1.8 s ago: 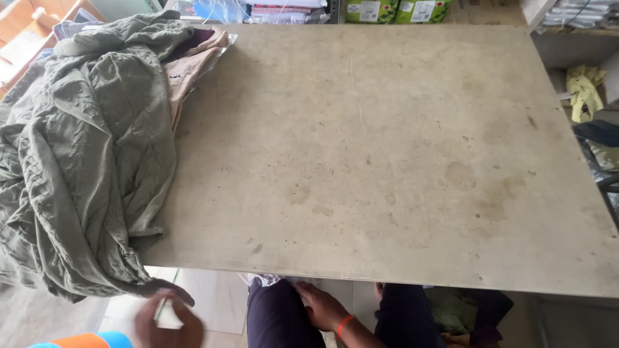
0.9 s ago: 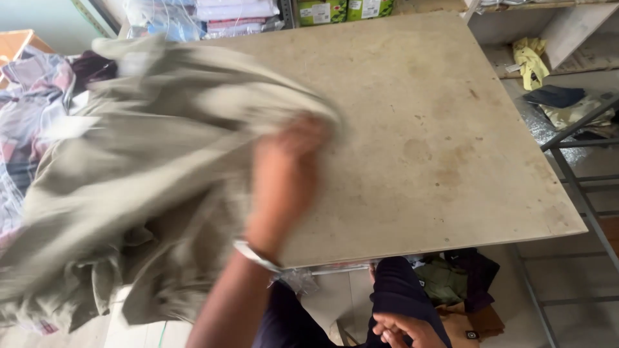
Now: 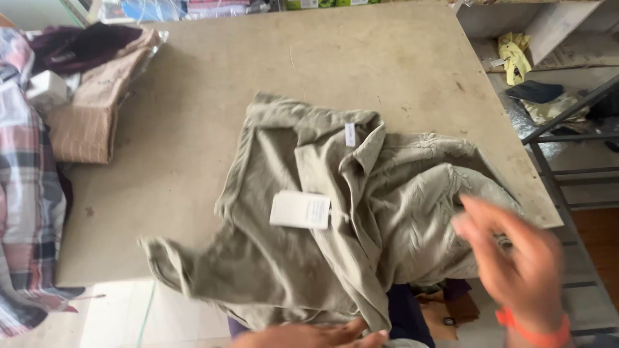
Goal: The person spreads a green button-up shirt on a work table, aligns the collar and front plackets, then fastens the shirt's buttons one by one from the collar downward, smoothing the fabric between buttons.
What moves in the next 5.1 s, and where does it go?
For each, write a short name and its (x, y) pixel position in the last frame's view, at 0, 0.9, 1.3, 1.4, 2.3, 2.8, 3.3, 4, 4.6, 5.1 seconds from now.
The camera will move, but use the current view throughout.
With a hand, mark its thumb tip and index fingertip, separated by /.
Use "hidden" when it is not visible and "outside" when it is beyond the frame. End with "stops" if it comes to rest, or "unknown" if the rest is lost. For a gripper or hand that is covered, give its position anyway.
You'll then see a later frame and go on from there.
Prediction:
green button-up shirt: (334, 222) (348, 206) (354, 183) (361, 192) (339, 184) (350, 189) (345, 177) (337, 167) (348, 180) (350, 173)
left hand: (320, 336)/(327, 307) (200, 149)/(200, 135) (264, 50)/(235, 18) (314, 120)/(297, 79) (246, 119)/(250, 112) (254, 129)/(251, 127) (266, 124)/(265, 118) (280, 129)/(278, 108) (297, 114)/(307, 109) (304, 126)/(307, 120)
right hand: (468, 227)/(466, 203) (435, 131)/(460, 103) (403, 31)/(404, 41) (378, 75)/(400, 84) (347, 111)/(344, 105) (341, 215)/(328, 201) (318, 128)/(326, 109) (324, 116)/(322, 94) (327, 131)/(320, 121) (326, 144)/(336, 123)

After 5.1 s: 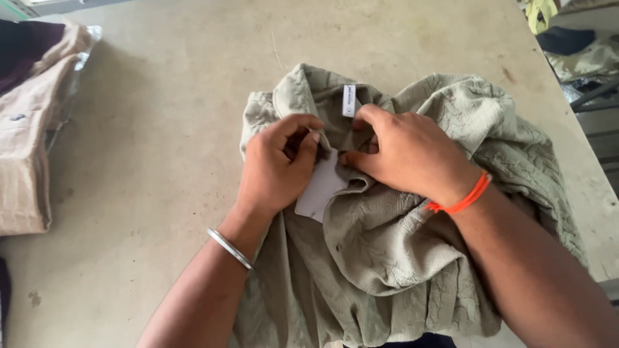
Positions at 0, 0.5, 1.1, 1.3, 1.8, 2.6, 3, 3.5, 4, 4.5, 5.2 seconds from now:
green button-up shirt: (392, 213) (385, 213) (391, 211) (389, 212) (389, 212) (390, 212) (388, 214) (385, 219) (382, 218) (382, 219) (391, 231)
left hand: (315, 138)/(319, 126) (314, 127)/(315, 111) (340, 153)/(341, 117) (339, 155)/(344, 117) (346, 157)/(342, 116) (319, 131)/(329, 110) (318, 135)/(314, 119) (320, 129)/(316, 120) (335, 150)/(335, 133) (333, 152)/(325, 143) (331, 212)/(323, 199)
right hand: (350, 161)/(361, 122) (373, 110)/(354, 106) (364, 112)/(356, 109) (366, 113)/(360, 105) (374, 97)/(370, 96) (324, 159)/(346, 121) (342, 135)/(345, 127) (351, 137)/(350, 135) (357, 142)/(355, 131) (348, 157)/(355, 152) (355, 199)/(349, 200)

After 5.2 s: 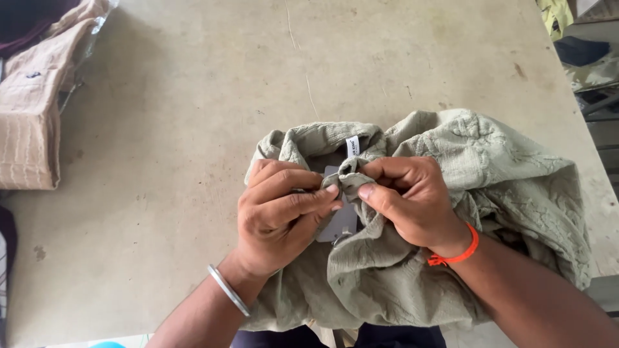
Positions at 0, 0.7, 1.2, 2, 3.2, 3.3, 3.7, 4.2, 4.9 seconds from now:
green button-up shirt: (401, 227) (392, 204) (394, 209) (394, 207) (389, 204) (390, 202) (392, 204) (390, 200) (410, 234)
left hand: (339, 203)/(332, 189) (319, 194)/(325, 182) (321, 188)/(323, 162) (322, 191)/(321, 174) (320, 197)/(317, 186) (320, 195)/(316, 185) (323, 202)/(319, 193) (318, 202)/(312, 196) (363, 150)/(364, 144)
right hand: (365, 189)/(357, 190) (345, 188)/(339, 180) (344, 193)/(341, 185) (337, 208)/(342, 182) (327, 212)/(340, 187) (328, 213)/(340, 188) (346, 214)/(340, 192) (331, 221)/(334, 195) (370, 182)/(386, 147)

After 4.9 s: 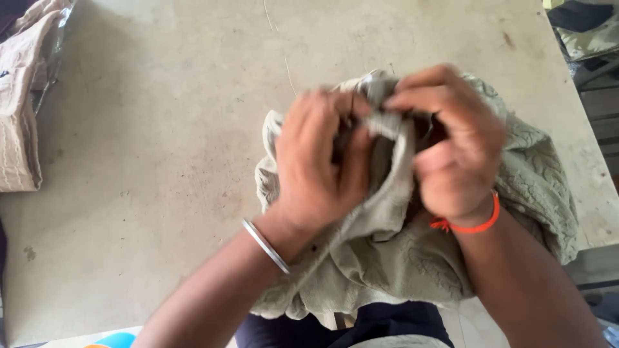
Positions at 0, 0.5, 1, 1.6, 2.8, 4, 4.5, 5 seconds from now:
green button-up shirt: (406, 208) (396, 182) (395, 168) (404, 169) (398, 177) stops
left hand: (358, 125)/(358, 117) (337, 150)/(333, 136) (353, 162)/(345, 146) (349, 172)/(370, 148) (302, 99)/(315, 77) (339, 196)/(301, 193) (329, 190)/(322, 176) (342, 193)/(338, 186)
right hand: (365, 157)/(381, 119) (351, 162)/(355, 133) (370, 170)/(383, 141) (375, 183)/(385, 162) (387, 145)/(370, 121) (373, 139)/(375, 130) (350, 188)/(392, 176) (358, 173)/(384, 169)

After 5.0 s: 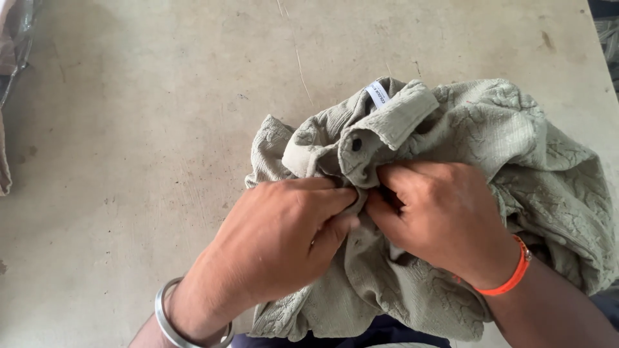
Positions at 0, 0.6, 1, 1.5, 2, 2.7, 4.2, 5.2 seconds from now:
left hand: (352, 227)/(346, 216) (336, 182)/(329, 173) (347, 206)/(367, 196) (366, 214)/(363, 199) (363, 200)/(357, 183) (368, 215)/(364, 203) (351, 187)/(354, 173) (353, 192)/(358, 176)
right hand: (368, 199)/(397, 196) (382, 207)/(419, 215) (387, 205)/(398, 212) (382, 209)/(391, 206) (391, 197)/(399, 199) (386, 208)/(395, 202) (383, 197)/(389, 191) (391, 182)/(395, 177)

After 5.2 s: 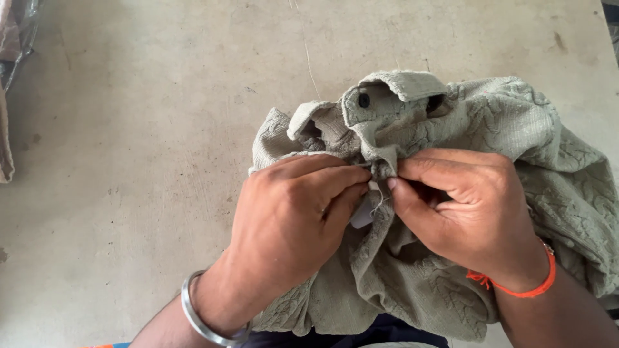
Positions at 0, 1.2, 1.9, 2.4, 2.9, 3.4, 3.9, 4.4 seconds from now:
left hand: (357, 191)/(362, 175) (354, 187)/(360, 172) (348, 183)/(358, 170) (355, 186)/(362, 179) (358, 190)/(362, 178) (365, 188)/(361, 169) (350, 180)/(356, 172) (352, 190)/(337, 171)
right hand: (395, 182)/(400, 177) (390, 194)/(383, 183) (382, 188)/(382, 178) (379, 197)/(381, 180) (385, 196)/(383, 178) (366, 183)/(373, 168) (368, 190)/(374, 173) (388, 182)/(390, 178)

